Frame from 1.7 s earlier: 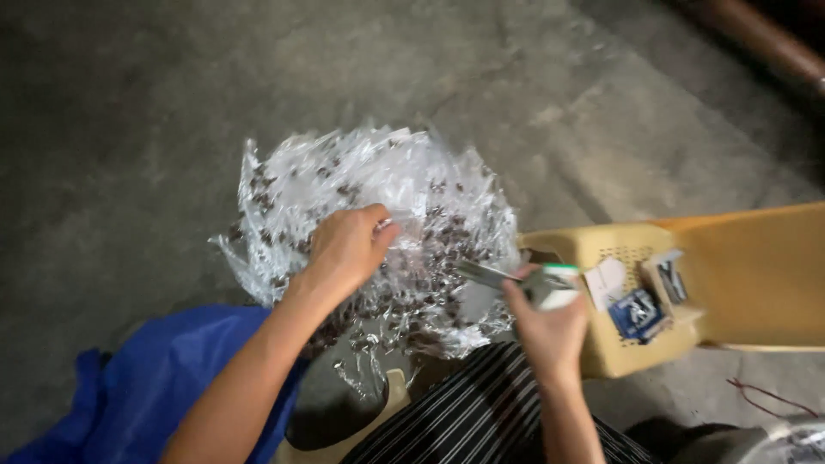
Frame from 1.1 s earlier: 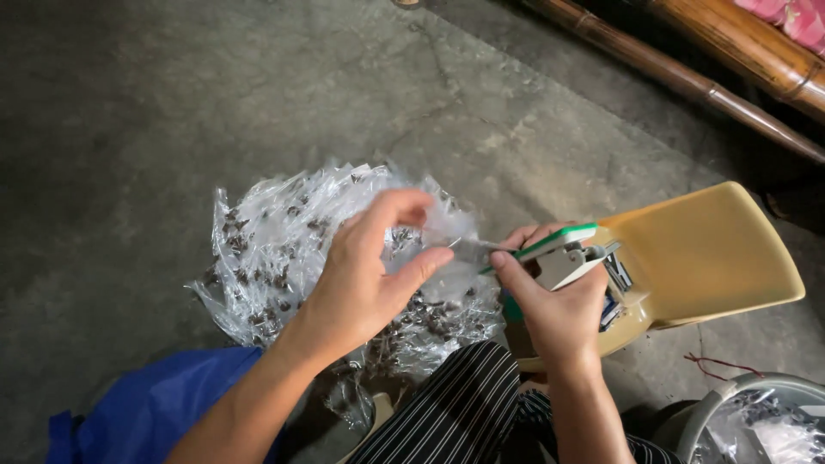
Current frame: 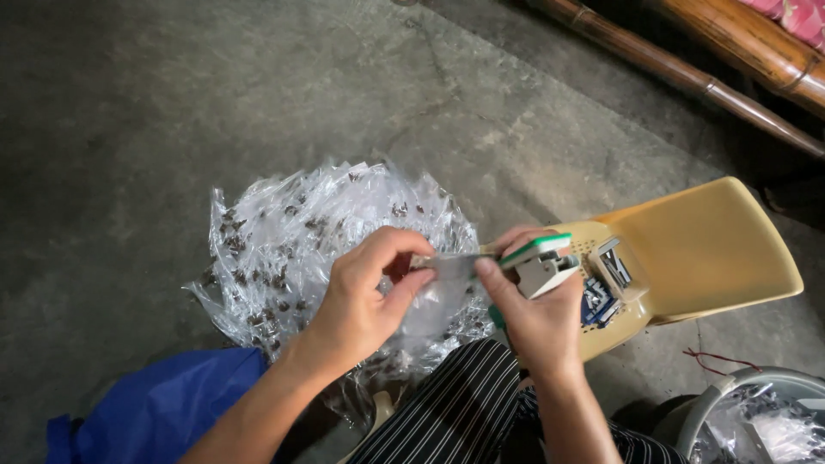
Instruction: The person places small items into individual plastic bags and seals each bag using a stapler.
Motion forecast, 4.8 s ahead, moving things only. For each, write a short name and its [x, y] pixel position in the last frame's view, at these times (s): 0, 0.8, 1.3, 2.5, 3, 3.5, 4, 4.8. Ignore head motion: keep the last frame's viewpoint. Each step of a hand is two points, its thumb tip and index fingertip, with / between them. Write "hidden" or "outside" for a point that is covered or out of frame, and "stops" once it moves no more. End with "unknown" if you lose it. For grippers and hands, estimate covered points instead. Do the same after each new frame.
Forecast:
green and white stapler: [541, 266] [555, 286] [578, 304] [571, 272] [572, 272] [545, 225] [542, 242] [539, 310]
label card with clear sachets: [447, 266] [483, 304] [526, 284] [488, 257] [484, 264] [473, 275] [474, 276] [500, 288]
clear sachet of star anise: hidden hidden [308, 276] [500, 245] [469, 302] hidden hidden hidden
left hand: [430, 275]/[433, 255] [453, 304]/[457, 288] [326, 283]/[310, 289] [506, 265]/[506, 225] [469, 270]/[486, 270] [471, 281]/[466, 267] [465, 283]/[461, 273] [511, 326]/[484, 244]
right hand: [483, 258]/[506, 258] [502, 283]/[521, 269] [541, 296]/[565, 290] [515, 264]/[536, 260] [515, 259]/[541, 255] [524, 201]/[523, 236] [528, 216]/[528, 240] [512, 301]/[531, 293]

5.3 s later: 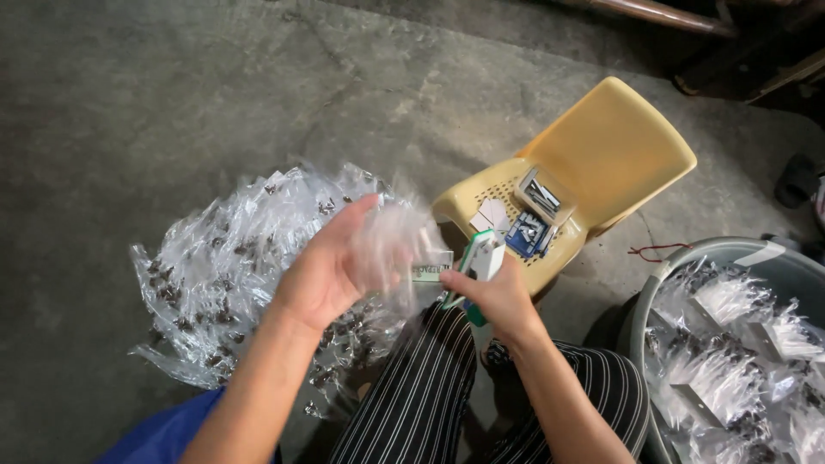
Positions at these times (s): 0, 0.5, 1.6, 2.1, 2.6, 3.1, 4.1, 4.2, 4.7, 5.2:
green and white stapler: [481, 262] [490, 280] [771, 368] outside [691, 291] [509, 252] [552, 247] [529, 250] [457, 184] [488, 208]
label card with clear sachets: [423, 268] [443, 288] [789, 340] [803, 357] hidden hidden hidden hidden hidden hidden
label card with clear sachets: [492, 213] [492, 213] [492, 213] [498, 210] [498, 196] [418, 244] [492, 255] [467, 253] [378, 191] [398, 235]
clear sachet of star anise: hidden hidden hidden hidden hidden hidden [327, 257] [338, 250] [389, 207] [403, 242]
left hand: [362, 224]/[387, 209] [454, 305]/[467, 262] [425, 303]/[428, 291] [493, 220]/[484, 195] [484, 191]/[481, 189] [423, 243]/[425, 243] [319, 252]/[315, 252] [331, 239]/[325, 242] [375, 245]/[344, 227] [414, 260]/[417, 222]
right hand: [432, 279]/[453, 270] [469, 297]/[484, 272] [783, 390]/[791, 381] [792, 391]/[814, 414] [656, 287]/[667, 282] [489, 255]/[490, 241] [512, 257]/[523, 243] [489, 259]/[503, 246] [413, 203]/[426, 188] [436, 229]/[454, 208]

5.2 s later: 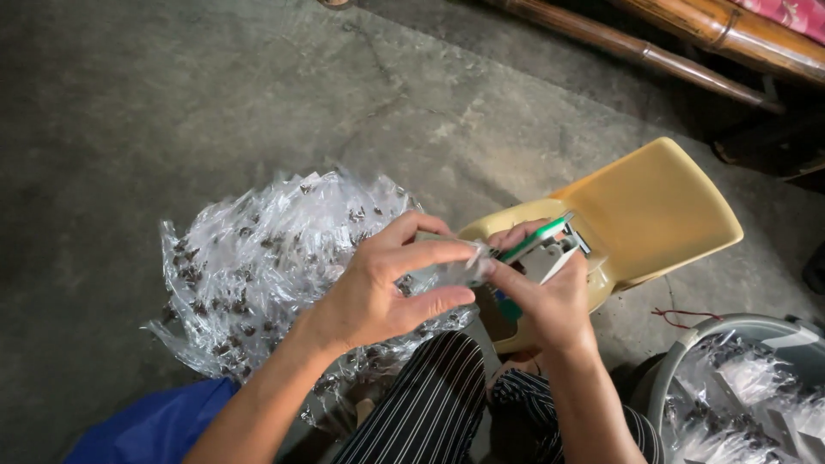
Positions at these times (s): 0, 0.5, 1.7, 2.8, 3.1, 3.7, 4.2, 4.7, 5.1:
green and white stapler: [539, 251] [561, 237] [523, 253] [512, 246] [502, 257] [449, 220] [531, 279] [560, 286] [503, 277]
label card with clear sachets: [451, 264] [429, 262] [468, 244] [430, 259] [415, 266] [405, 275] [465, 277] [505, 281] [440, 269]
clear sachet of star anise: [451, 271] [443, 287] [448, 260] hidden hidden hidden hidden hidden hidden
clear sachet of star anise: hidden hidden [279, 280] [413, 279] [404, 299] hidden hidden hidden hidden
clear sachet of star anise: hidden hidden hidden hidden hidden hidden hidden [288, 265] [363, 240]
left hand: [464, 292]/[474, 255] [448, 269]/[449, 256] [297, 291]/[297, 294] [410, 264]/[427, 261] [398, 269]/[411, 257] [420, 285]/[409, 273] [443, 283]/[448, 270] [299, 282]/[300, 282] [365, 228]/[353, 237]
right hand: [483, 263]/[504, 246] [556, 207]/[555, 203] [487, 252]/[515, 235] [448, 259]/[472, 249] [443, 259]/[472, 248] [428, 206]/[436, 222] [496, 283]/[521, 264] [526, 286]/[545, 277] [468, 282]/[481, 266]

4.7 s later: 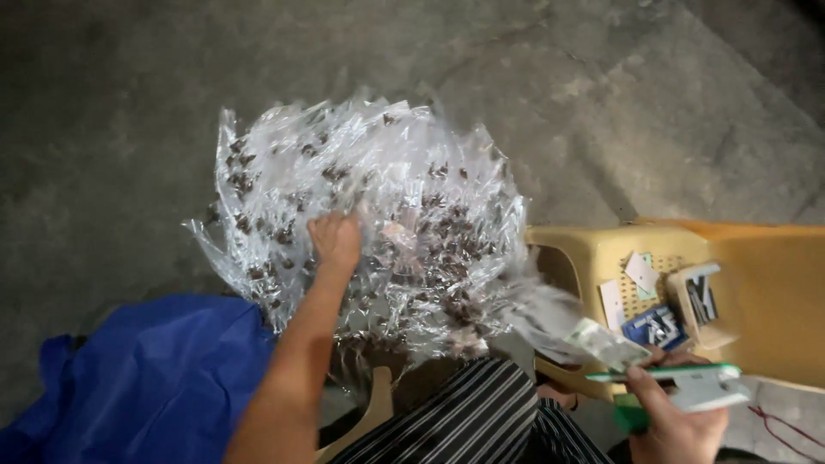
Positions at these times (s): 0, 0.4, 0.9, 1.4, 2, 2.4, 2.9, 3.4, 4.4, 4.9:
green and white stapler: [683, 388] [625, 373] outside outside [735, 370] [692, 349] [697, 410] [632, 419] outside outside
label card with clear sachets: [606, 345] [550, 341] [670, 441] outside outside [612, 454] [604, 403] [599, 427] outside outside
clear sachet of star anise: [346, 206] [449, 242] [603, 347] outside hidden hidden hidden hidden hidden hidden
left hand: [353, 229]/[354, 229] [457, 228]/[438, 234] outside/[740, 410] [617, 457]/[670, 440] [591, 426]/[613, 418] [581, 413]/[584, 405] [551, 357]/[535, 330] [552, 384]/[558, 354] outside/[584, 435] [512, 424]/[529, 413]
right hand: [633, 365]/[664, 364] [571, 357]/[597, 342] [670, 404]/[726, 427] [666, 457]/outside [723, 321]/[692, 361] [669, 308]/[639, 352] [621, 384]/[650, 377] [596, 404]/[631, 402] outside outside

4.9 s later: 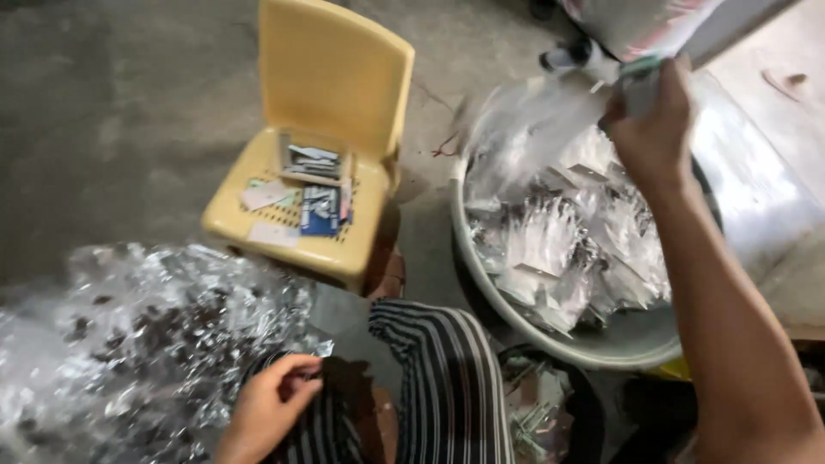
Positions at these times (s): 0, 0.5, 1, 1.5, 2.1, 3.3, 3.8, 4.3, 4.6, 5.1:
green and white stapler: [641, 84] [542, 272] [600, 171] [569, 187] [598, 197] [356, 232] [347, 238] [337, 244] [330, 248] [171, 378]
label card with clear sachets: [567, 110] [528, 255] [546, 247] hidden hidden hidden hidden hidden hidden hidden
green printed label card: [264, 195] [264, 195] [264, 195] [264, 195] [264, 195] [326, 247] [320, 257] [314, 267] [311, 273] [160, 369]
clear sachet of star anise: hidden hidden hidden hidden hidden hidden hidden [27, 442] [34, 415] outside
left hand: [315, 387]/[320, 364] [302, 358]/[305, 342] [545, 242]/[543, 193] [530, 238]/[522, 192] [259, 261]/[257, 247] [286, 310]/[287, 290] outside [61, 439]/[60, 441] [25, 409]/[16, 426] [26, 394]/outside
right hand: [608, 101]/[625, 88] [545, 278]/[543, 267] [586, 180]/[611, 160] [564, 200]/[576, 175] [598, 181]/[594, 174] [330, 259]/[357, 260] unknown

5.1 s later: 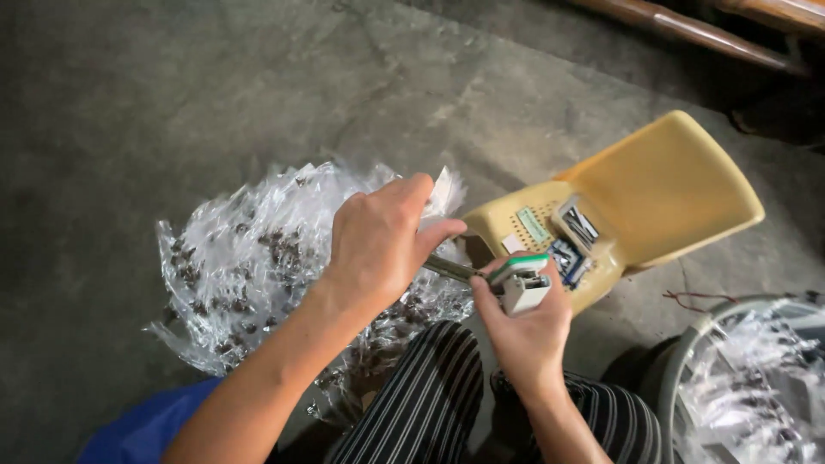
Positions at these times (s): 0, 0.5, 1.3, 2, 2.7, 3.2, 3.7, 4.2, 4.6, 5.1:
green and white stapler: [522, 282] [592, 268] [576, 293] [548, 228] [584, 285] [620, 287] [493, 242] [553, 246] [539, 265] [538, 271]
green printed label card: [449, 268] [469, 248] [469, 277] [455, 277] [522, 288] [553, 290] [441, 242] [455, 238] [451, 275] [451, 282]
clear sachet of star anise: [441, 200] [483, 235] [482, 290] [463, 302] [480, 330] [501, 301] [440, 262] hidden hidden hidden
clear sachet of star anise: hidden hidden hidden hidden hidden [301, 245] [392, 172] [430, 229] [426, 296] [419, 324]
left hand: [465, 228]/[415, 218] [482, 271]/[447, 189] [486, 294]/[501, 284] [472, 274]/[472, 271] [447, 265]/[447, 261] [316, 250]/[316, 257] [398, 208]/[375, 214] [444, 269]/[421, 209] [439, 249]/[440, 226] [435, 313]/[447, 285]
right hand: [479, 279]/[493, 269] [522, 262]/[552, 249] [512, 295]/[542, 273] [533, 210]/[539, 217] [540, 281]/[563, 276] [571, 282]/[585, 283] [465, 248]/[478, 231] [486, 245]/[509, 247] [478, 277]/[493, 267] [478, 279]/[502, 268]

